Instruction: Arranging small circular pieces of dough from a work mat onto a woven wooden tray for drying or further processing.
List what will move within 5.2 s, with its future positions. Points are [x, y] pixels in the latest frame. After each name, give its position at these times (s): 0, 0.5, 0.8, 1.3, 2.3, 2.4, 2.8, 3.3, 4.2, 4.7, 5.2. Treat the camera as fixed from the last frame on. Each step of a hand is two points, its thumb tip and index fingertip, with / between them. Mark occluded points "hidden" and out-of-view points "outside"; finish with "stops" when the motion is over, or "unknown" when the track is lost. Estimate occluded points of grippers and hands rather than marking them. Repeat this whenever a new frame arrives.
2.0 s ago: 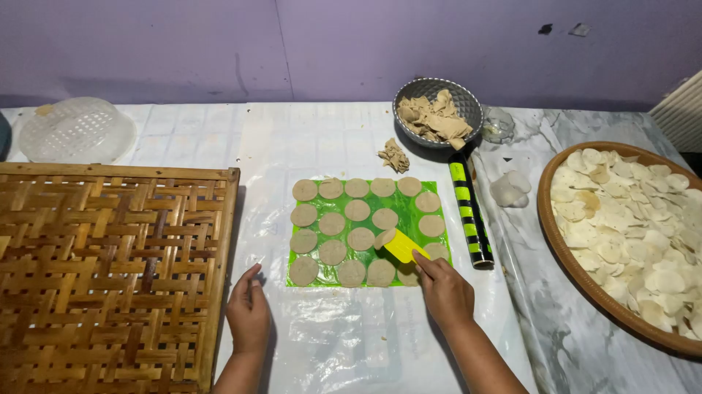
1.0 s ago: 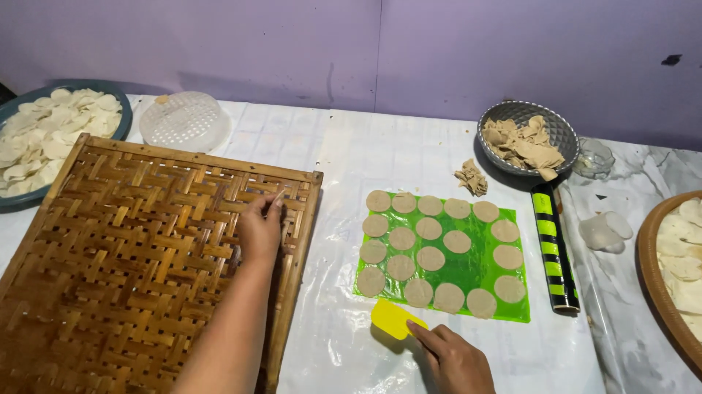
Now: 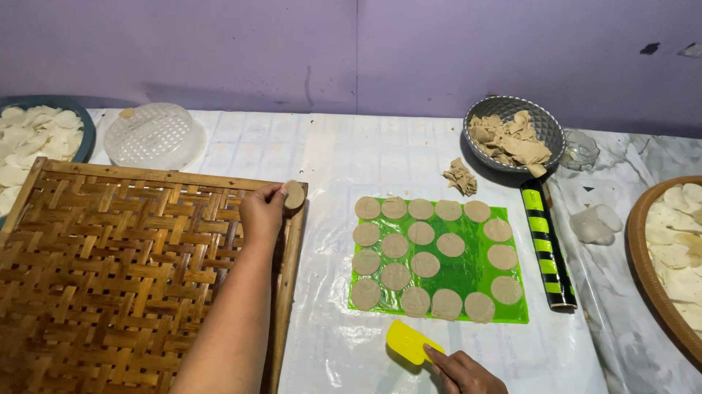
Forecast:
yellow spatula: [410, 343] [421, 340] [489, 323] [514, 338] [478, 342] [467, 348] [438, 354] [444, 351] [461, 341] [477, 334] [468, 319]
round dough piece: [293, 195] [280, 204] stops
round dough piece: [479, 306] [479, 306] [479, 306] [479, 306] [448, 327] [434, 336] [382, 320] [289, 232] [274, 233] stops
left hand: [282, 193]/[281, 188] [268, 203]/[249, 188] [334, 242]/[320, 210] [392, 332]/[387, 303] [399, 311]/[424, 323] [397, 311]/[426, 332] [382, 318]/[383, 314] [279, 230]/[279, 223] [260, 223]/[250, 209] [399, 343]/[402, 316] [388, 335]/[388, 314]
right hand: [439, 369]/[428, 349] [448, 375]/[441, 350] [508, 365]/[510, 338] [535, 361]/[534, 348] [510, 371]/[494, 348] [499, 374]/[485, 354] [464, 377]/[457, 358] [475, 374]/[465, 357] [489, 370]/[483, 352] [496, 357]/[495, 342] [489, 345]/[487, 333]

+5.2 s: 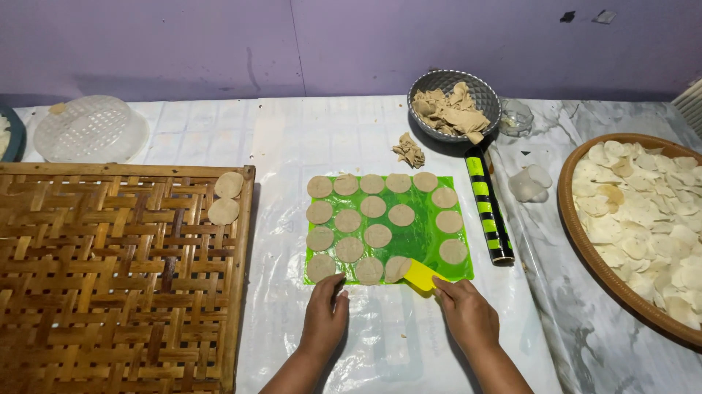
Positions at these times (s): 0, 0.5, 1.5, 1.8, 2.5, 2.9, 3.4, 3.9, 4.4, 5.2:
yellow spatula: [420, 275] [384, 293] [398, 295] [396, 296] [403, 256] [396, 248] [358, 276] [361, 286] [370, 289] [421, 232]
round dough piece: [397, 268] [358, 284] [204, 197] [204, 199] [196, 200] stops
round dough piece: [377, 235] [377, 235] [377, 235] [377, 235] [377, 235] [376, 237] [332, 271] [230, 244] [200, 223] [188, 226]
left hand: [345, 296]/[344, 277] [348, 283]/[355, 282] [192, 203]/[189, 198] [192, 204]/[191, 200] [323, 275]/[310, 243] [337, 297]/[330, 267] [316, 262]/[330, 266] [221, 248]/[220, 239] [191, 224]/[187, 222] [321, 280]/[311, 260]
right hand: [439, 295]/[438, 285] [413, 315]/[400, 297] [424, 317]/[416, 302] [422, 316]/[415, 301] [421, 272]/[418, 261] [419, 266]/[411, 253] [385, 295]/[371, 278] [385, 301]/[381, 287] [399, 307]/[388, 290] [438, 243]/[436, 242]

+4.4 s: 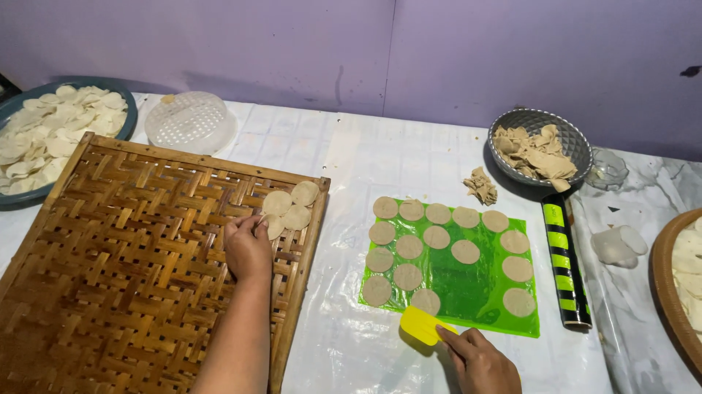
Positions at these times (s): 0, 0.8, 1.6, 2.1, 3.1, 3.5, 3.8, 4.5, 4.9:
yellow spatula: [422, 326] [485, 276] [413, 316] [419, 314] [463, 278] [453, 259] [454, 259] [398, 308] [399, 311]
round dough piece: [465, 252] [465, 252] [384, 307] [258, 230] [246, 216] stops
round dough piece: [437, 238] [437, 238] [437, 238] [437, 238] [437, 238] [437, 238] [437, 238] [368, 298] [323, 282]
left hand: [263, 226]/[260, 223] [379, 308]/[371, 284] [371, 291]/[384, 296] [257, 236]/[258, 229] [309, 247]/[300, 227] [371, 324]/[372, 304] [373, 326]/[375, 307] [345, 279]/[367, 294] [320, 280]/[323, 272]
right hand: [451, 353]/[442, 332] [504, 292]/[501, 291] [439, 339]/[427, 318] [446, 340]/[438, 322] [479, 297]/[479, 287] [472, 274]/[467, 272] [471, 273]/[468, 272] [423, 329]/[412, 309] [423, 336]/[416, 315]

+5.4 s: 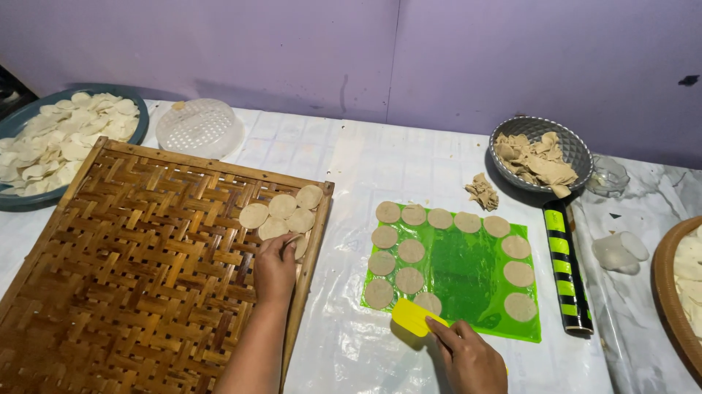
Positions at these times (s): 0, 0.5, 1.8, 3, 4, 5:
yellow spatula: [414, 317] [453, 299] [446, 273] [465, 314] [454, 319] [462, 329]
round dough piece: [411, 251] [411, 251] [386, 254] [257, 257] [263, 262] [263, 262]
round dough piece: [427, 304] [427, 304] [427, 304] [427, 304] [430, 311] [243, 245]
left hand: [291, 249]/[295, 238] [304, 249]/[292, 230] [385, 255]/[385, 252] [238, 260]/[238, 251] [426, 317]/[422, 312] [231, 244]/[229, 241]
right hand: [436, 340]/[433, 323] [472, 325]/[470, 310] [465, 294]/[462, 283] [487, 341]/[487, 326] [475, 344]/[474, 328] [486, 355]/[484, 339]

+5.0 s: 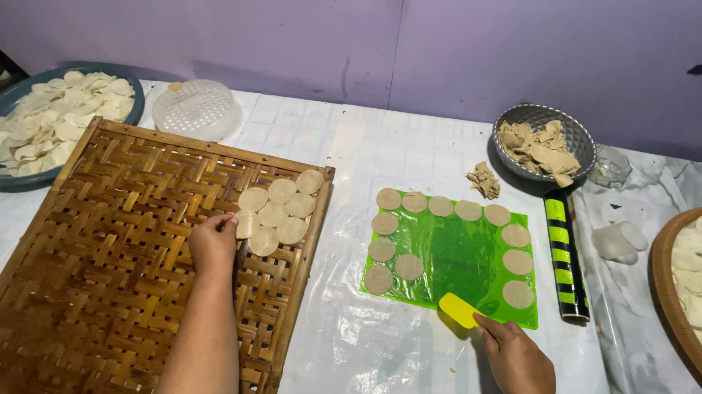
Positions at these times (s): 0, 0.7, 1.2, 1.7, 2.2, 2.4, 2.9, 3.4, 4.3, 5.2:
yellow spatula: [460, 311] [441, 297] [438, 279] [449, 288] [443, 293] [447, 294] [422, 277] [406, 254] [442, 273] [440, 285]
round dough piece: [409, 267] [409, 267] [414, 270] [354, 230] [292, 166] [288, 170] stops
round dough piece: [382, 250] [382, 250] [382, 250] [382, 250] [382, 250] [382, 250] [382, 250] [383, 250] [263, 179] [262, 174]
left hand: [233, 224]/[230, 220] [292, 238]/[284, 217] [418, 287]/[407, 269] [351, 232]/[352, 225] [282, 164]/[283, 162] [274, 166]/[276, 165] [277, 167]/[273, 152] [385, 263]/[380, 256] [258, 169]/[259, 168] [246, 162]/[242, 163]
right hand: [483, 335]/[480, 320] [456, 318]/[454, 305] [457, 294]/[450, 285] [474, 312]/[468, 299] [466, 318]/[462, 302] [468, 319]/[464, 306] [441, 296]/[438, 283] [424, 265]/[418, 259] [463, 295]/[459, 284] [462, 308]/[458, 294]

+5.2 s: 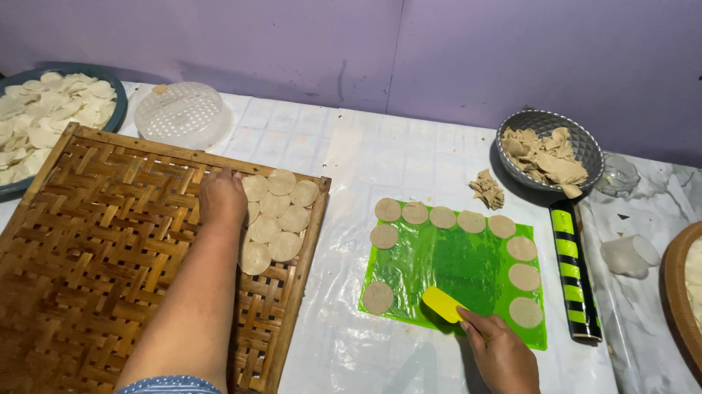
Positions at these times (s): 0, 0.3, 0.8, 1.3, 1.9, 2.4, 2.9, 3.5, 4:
yellow spatula: [443, 304] [420, 318] [407, 299] [442, 305] [439, 307] [428, 296] [405, 250] [440, 286] [453, 298]
round dough piece: [377, 298] [377, 298] [382, 297] [310, 250] [232, 200] [226, 197] stops
round dough piece: [384, 236] [384, 236] [384, 236] [384, 236] [384, 236] [384, 236] [384, 236] [332, 232] [224, 229]
left hand: [236, 175]/[232, 176] [346, 257]/[339, 237] [384, 309]/[381, 300] [300, 248]/[303, 243] [217, 196]/[219, 192] [218, 186]/[200, 169] [391, 260]/[381, 238] [323, 232]/[327, 222] [212, 229]/[212, 223]
right hand: [467, 330]/[462, 314] [440, 339]/[437, 322] [429, 315]/[423, 303] [467, 329]/[461, 316] [462, 330]/[458, 316] [450, 318]/[447, 307] [422, 259]/[417, 258] [458, 309]/[456, 295] [470, 324]/[468, 308]

